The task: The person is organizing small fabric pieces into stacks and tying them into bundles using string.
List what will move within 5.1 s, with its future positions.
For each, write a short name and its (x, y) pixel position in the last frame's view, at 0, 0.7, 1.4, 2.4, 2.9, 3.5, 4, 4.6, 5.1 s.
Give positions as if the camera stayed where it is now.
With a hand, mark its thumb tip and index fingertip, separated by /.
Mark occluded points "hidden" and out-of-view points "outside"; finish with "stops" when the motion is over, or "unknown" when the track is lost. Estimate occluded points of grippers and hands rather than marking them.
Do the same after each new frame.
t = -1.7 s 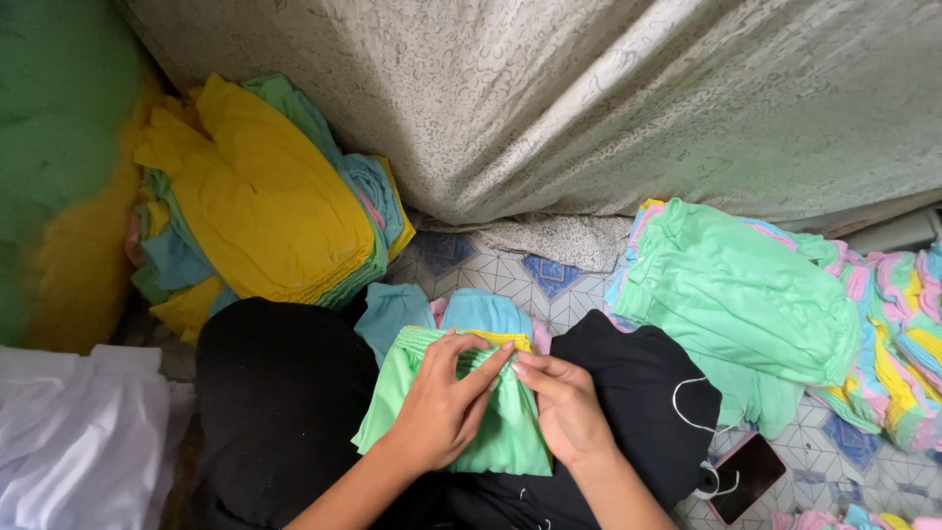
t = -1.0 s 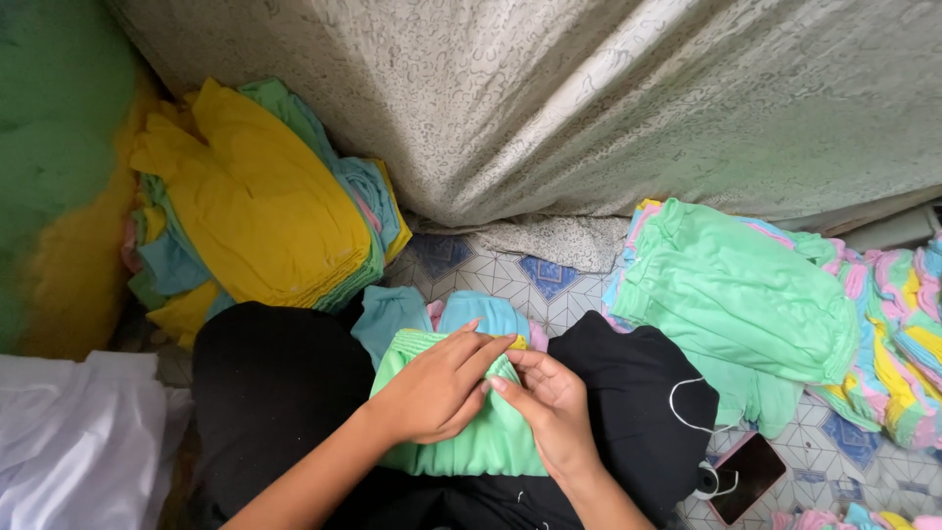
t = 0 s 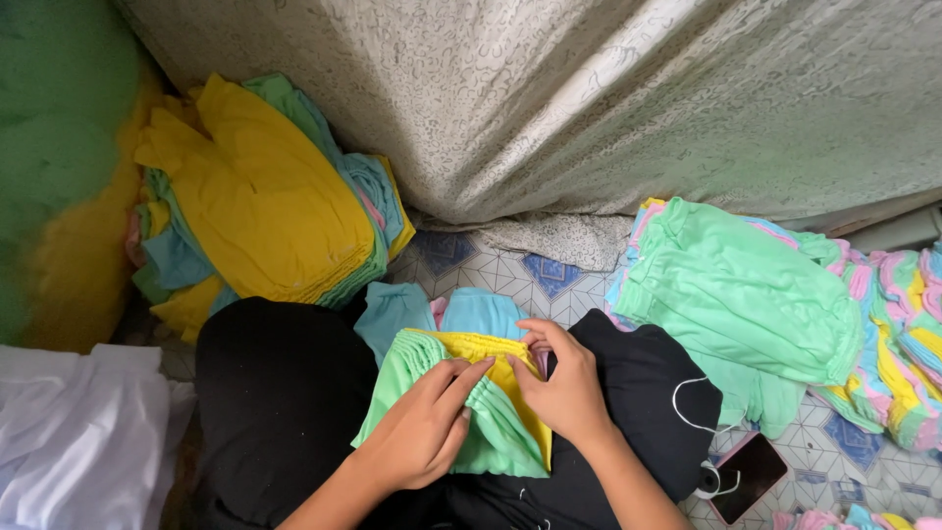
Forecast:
left hand: (465, 415)/(490, 362) (474, 414)/(500, 360) (467, 413)/(511, 360) (455, 423)/(496, 371) (467, 413)/(500, 354) (460, 413)/(502, 364) (454, 424)/(506, 374) (451, 422)/(499, 368) (457, 419)/(501, 363)
right hand: (516, 363)/(521, 327) (524, 369)/(521, 343) (534, 383)/(517, 351) (524, 350)/(530, 334) (515, 376)/(512, 359) (535, 382)/(506, 375) (524, 346)/(520, 341) (521, 374)/(524, 359) (513, 401)/(544, 321)

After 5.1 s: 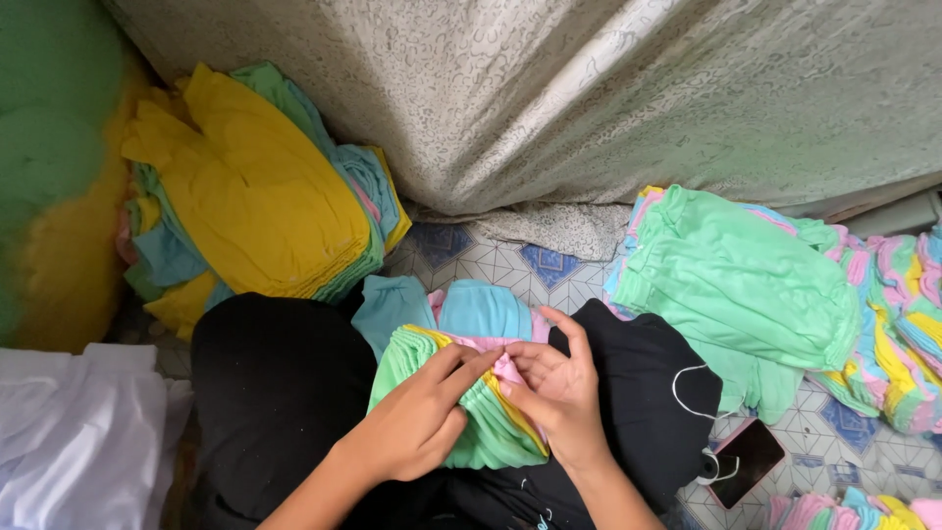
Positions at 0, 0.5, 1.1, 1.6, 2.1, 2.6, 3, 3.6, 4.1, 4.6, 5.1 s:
left hand: (451, 413)/(496, 356) (444, 423)/(491, 363) (444, 414)/(496, 360) (434, 451)/(487, 389) (435, 431)/(486, 366) (435, 433)/(483, 364) (440, 438)/(488, 374) (437, 431)/(486, 361) (434, 433)/(484, 363) (431, 484)/(495, 423) (402, 441)/(454, 366)
right hand: (509, 393)/(539, 312) (511, 387)/(521, 336) (541, 359)/(513, 336) (506, 362)/(506, 351) (505, 385)/(498, 364) (506, 384)/(498, 348) (512, 398)/(505, 356) (501, 399)/(498, 354) (518, 400)/(498, 350) (461, 342)/(450, 336) (496, 356)/(486, 339)

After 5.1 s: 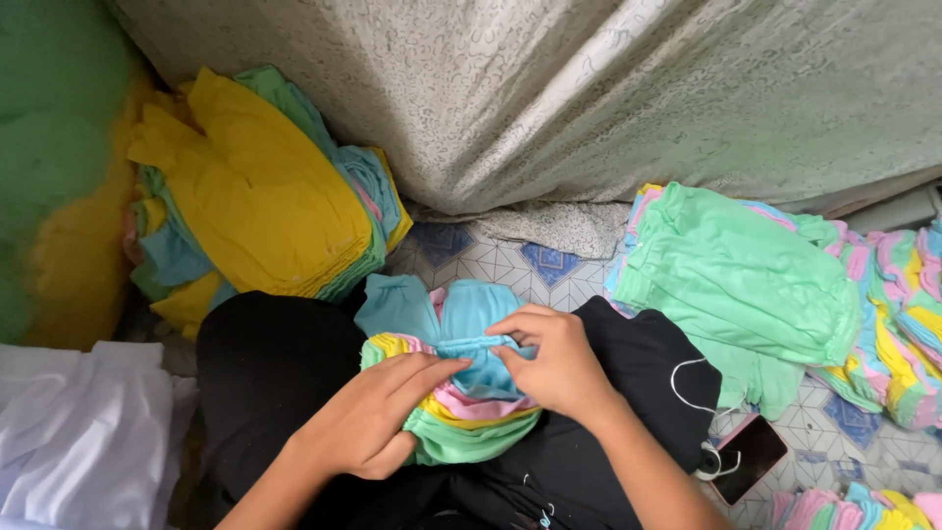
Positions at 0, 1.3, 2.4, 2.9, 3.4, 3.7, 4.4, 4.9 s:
stack of pastel fabric shorts: (459, 380) (470, 372) (495, 379) (483, 381) stops
white string with needle: (674, 387) (674, 387) (709, 424) (743, 479) (584, 487) (581, 488) (591, 479) (608, 481)
left hand: (407, 437)/(460, 363) (424, 422)/(472, 350) (448, 374)/(515, 339) (452, 384)/(504, 330) (465, 379)/(496, 307) (469, 380)/(495, 309) (472, 401)/(497, 330) (464, 405)/(496, 334)
right hand: (502, 353)/(492, 337) (465, 387)/(464, 368) (766, 458)/(736, 472) (844, 474)/(833, 463) (486, 451)/(473, 458) (481, 455)/(468, 458) (479, 430)/(463, 437) (493, 450)/(487, 437)

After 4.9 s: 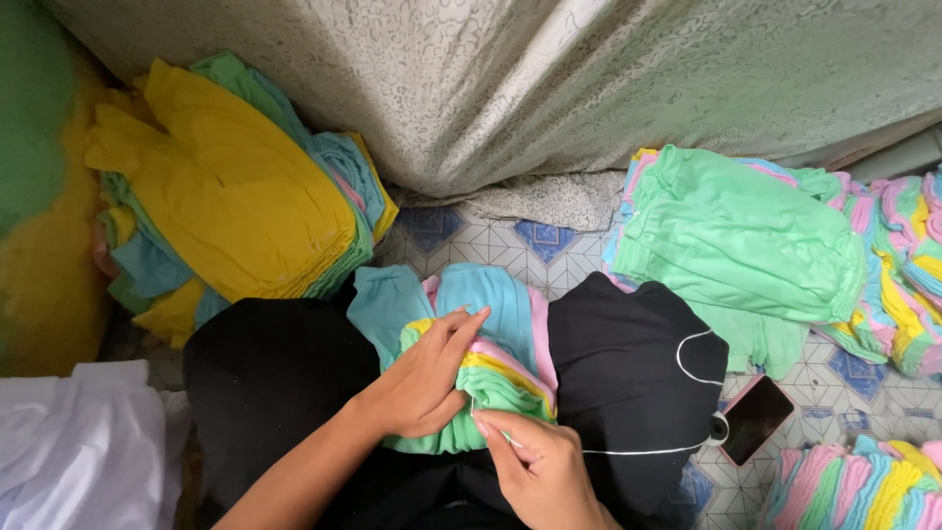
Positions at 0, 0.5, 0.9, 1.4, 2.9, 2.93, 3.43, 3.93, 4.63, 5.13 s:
stack of pastel fabric shorts: (474, 364) (479, 362) (478, 363) (470, 364) (454, 366) (454, 366) (452, 360) (443, 362) (457, 364) (456, 359)
white string with needle: (603, 452) (614, 448) (614, 446) (618, 441) (494, 388) (494, 387) (534, 302) (586, 416) (573, 311) (671, 332)
left hand: (457, 389)/(482, 315) (459, 391)/(492, 316) (462, 394)/(496, 331) (454, 386)/(478, 328) (439, 381)/(471, 346) (439, 381)/(471, 346) (440, 387)/(456, 342) (447, 378)/(460, 332) (455, 394)/(474, 350) (483, 404)/(509, 359)
right hand: (489, 431)/(481, 419) (497, 405)/(492, 392) (497, 401)/(491, 390) (474, 387)/(485, 336) (469, 355)/(472, 349) (469, 354)/(472, 349) (615, 281)/(622, 282) (468, 354)/(471, 351) (743, 265)/(676, 264) outside

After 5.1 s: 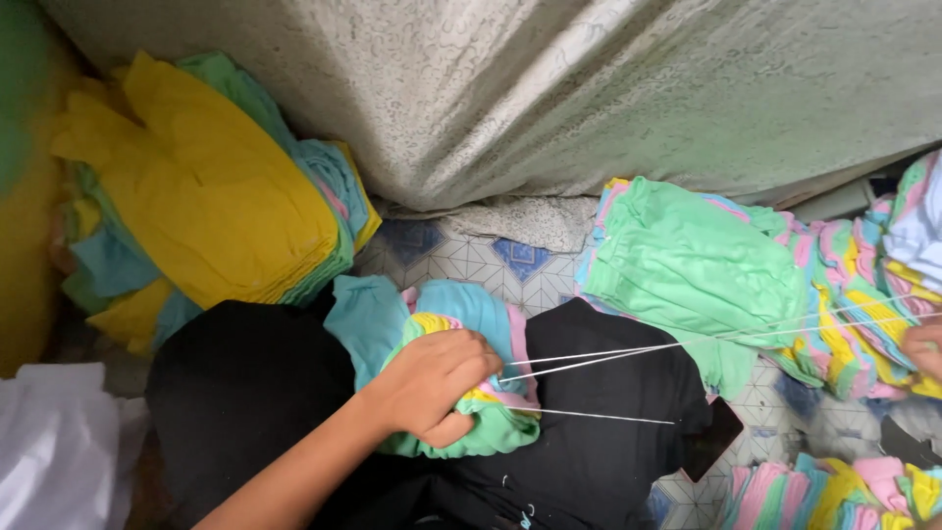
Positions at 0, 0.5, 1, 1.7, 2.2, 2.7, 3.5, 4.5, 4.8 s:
white string with needle: (633, 350) (585, 417) (612, 358) (594, 325) (608, 346) (610, 341) (606, 343) (620, 341) (616, 343)
left hand: (475, 416)/(501, 372) (462, 397)/(486, 354) (462, 396)/(486, 355) (447, 389)/(472, 352) (466, 393)/(488, 355) (460, 392)/(479, 354) (465, 400)/(482, 357) (485, 380)/(490, 347) (474, 375)/(487, 339)
right hand: (882, 371)/(895, 357) (628, 438)/(643, 439) (789, 359)/(800, 360) (763, 294)/(772, 294) (521, 383)/(513, 338) (523, 316)/(499, 318) (503, 365)/(537, 381) (514, 340)/(507, 331) (507, 351)/(492, 349)

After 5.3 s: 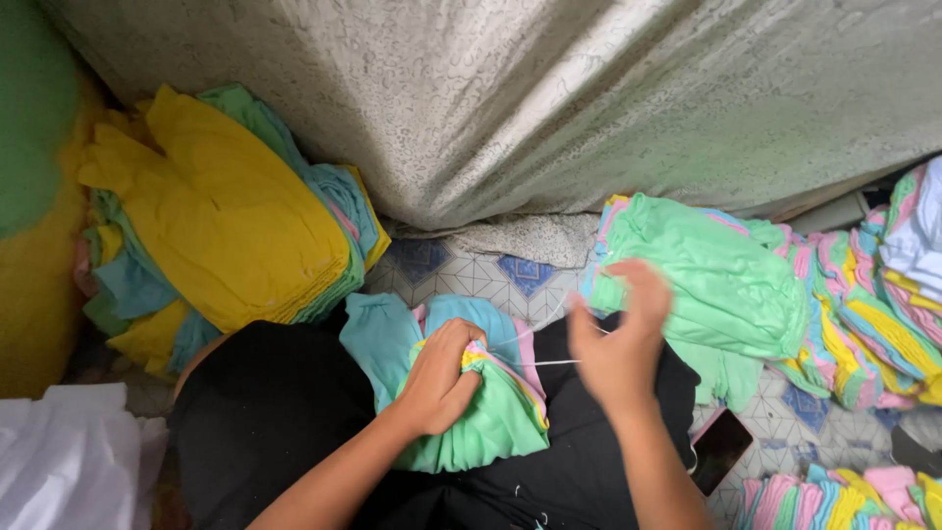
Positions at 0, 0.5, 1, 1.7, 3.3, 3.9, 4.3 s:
stack of pastel fabric shorts: (462, 387) (463, 384) (476, 380) (480, 376) (472, 386) (462, 389) (453, 389)
white string with needle: (559, 361) (628, 346) (598, 431) (594, 426) (602, 363) (603, 362) (591, 359)
pink and blue thread snips: hidden hidden outside outside hidden hidden (552, 435)
left hand: (473, 374)/(485, 344) (473, 373)/(484, 341) (477, 381)/(491, 347) (479, 379)/(491, 348) (477, 397)/(486, 372) (491, 369)/(477, 376) (476, 362)/(472, 368)
right hand: (574, 307)/(597, 277) (517, 356)/(517, 349) outside (700, 439)/(694, 412) (884, 372)/(933, 352) outside (545, 421)/(528, 411)

